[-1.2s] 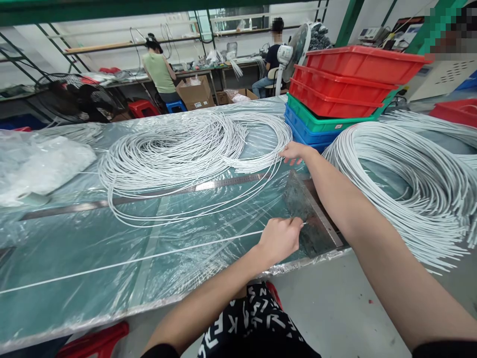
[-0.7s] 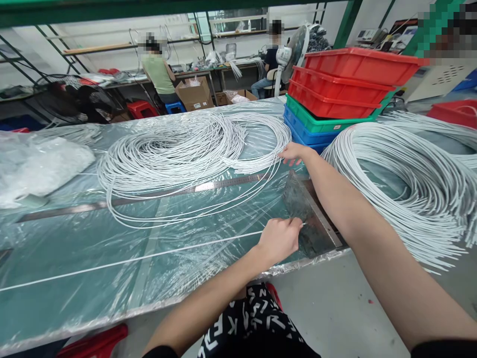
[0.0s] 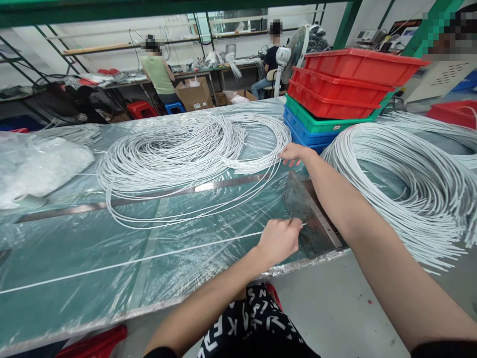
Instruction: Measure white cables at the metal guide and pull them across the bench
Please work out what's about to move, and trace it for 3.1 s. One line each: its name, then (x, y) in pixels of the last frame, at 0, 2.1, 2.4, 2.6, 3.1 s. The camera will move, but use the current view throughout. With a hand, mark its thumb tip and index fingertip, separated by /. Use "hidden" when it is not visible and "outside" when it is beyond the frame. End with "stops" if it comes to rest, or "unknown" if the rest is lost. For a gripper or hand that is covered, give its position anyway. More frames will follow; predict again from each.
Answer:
looped white cable: (186, 219) (200, 222) (199, 221) (189, 219) (187, 218)
left hand: (296, 228)/(296, 231) (103, 244)/(108, 244) (135, 238)/(139, 232) (140, 229)/(145, 225) (145, 225)/(148, 226)

